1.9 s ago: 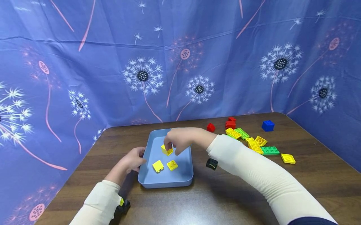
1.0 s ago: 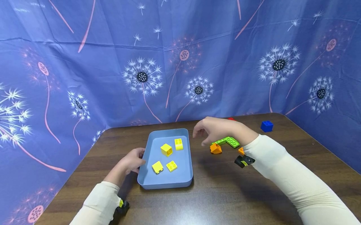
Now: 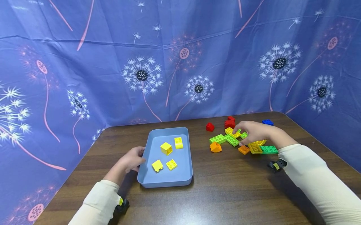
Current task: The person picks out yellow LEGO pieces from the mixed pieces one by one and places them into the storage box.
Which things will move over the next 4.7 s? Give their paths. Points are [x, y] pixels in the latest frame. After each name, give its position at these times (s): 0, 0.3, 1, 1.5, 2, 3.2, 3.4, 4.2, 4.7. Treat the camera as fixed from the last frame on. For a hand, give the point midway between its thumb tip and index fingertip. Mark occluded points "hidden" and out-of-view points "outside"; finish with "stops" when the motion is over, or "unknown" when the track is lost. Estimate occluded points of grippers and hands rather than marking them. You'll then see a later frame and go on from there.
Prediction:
long yellow LEGO brick: [254, 148] [254, 146] [251, 145] [250, 138] [241, 131] [192, 128] [183, 128] [167, 131] [167, 137]
right hand: [240, 141] [250, 146] [255, 150] [253, 142] [242, 136] [193, 130] [184, 128] [172, 130] [174, 136]

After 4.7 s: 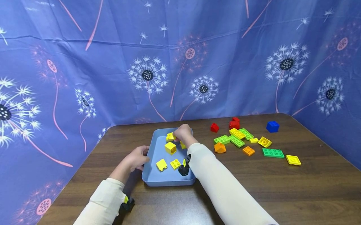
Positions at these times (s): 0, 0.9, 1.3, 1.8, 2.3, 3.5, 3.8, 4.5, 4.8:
right hand: [178, 136] [184, 131] [189, 132] [204, 135] [227, 134] [263, 139] [264, 144] [265, 144] [264, 140]

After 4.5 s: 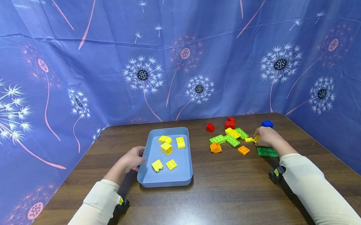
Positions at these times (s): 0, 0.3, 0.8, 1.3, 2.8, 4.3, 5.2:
square yellow LEGO plate: [257, 139] [255, 136] [243, 133] [227, 136] [171, 131] [172, 151] [173, 151]
right hand: [260, 143] [259, 140] [245, 137] [229, 140] [172, 136] [176, 147] [189, 139]

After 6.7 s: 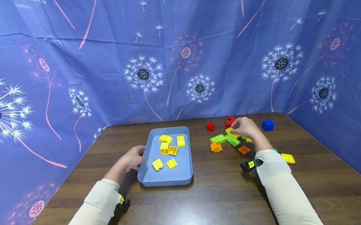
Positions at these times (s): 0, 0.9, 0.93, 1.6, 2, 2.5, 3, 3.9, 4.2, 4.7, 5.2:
curved yellow LEGO brick: [231, 132] [231, 132] [231, 131] [229, 130] [222, 127] [212, 125] [199, 126] [161, 130] [154, 138] [155, 151] [153, 152]
right hand: [236, 131] [237, 135] [237, 135] [236, 133] [229, 129] [218, 127] [206, 129] [168, 134] [159, 142] [157, 147] [160, 142]

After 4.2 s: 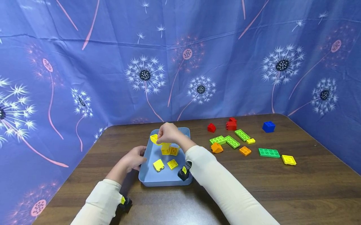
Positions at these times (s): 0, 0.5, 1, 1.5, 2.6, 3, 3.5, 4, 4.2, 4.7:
curved yellow LEGO brick: [155, 139] [156, 151] stops
right hand: [161, 143] [158, 147] [161, 142] [166, 135] [201, 139] [216, 135] [239, 128] [251, 134] [252, 138] [255, 143]

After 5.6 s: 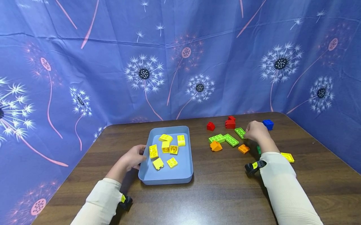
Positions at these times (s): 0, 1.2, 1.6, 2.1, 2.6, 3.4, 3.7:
small yellow LEGO piece: hidden [217, 123] [195, 123] hidden hidden [173, 142] [174, 142]
right hand: [253, 137] [222, 125] [199, 124] [180, 128] [176, 137] stops

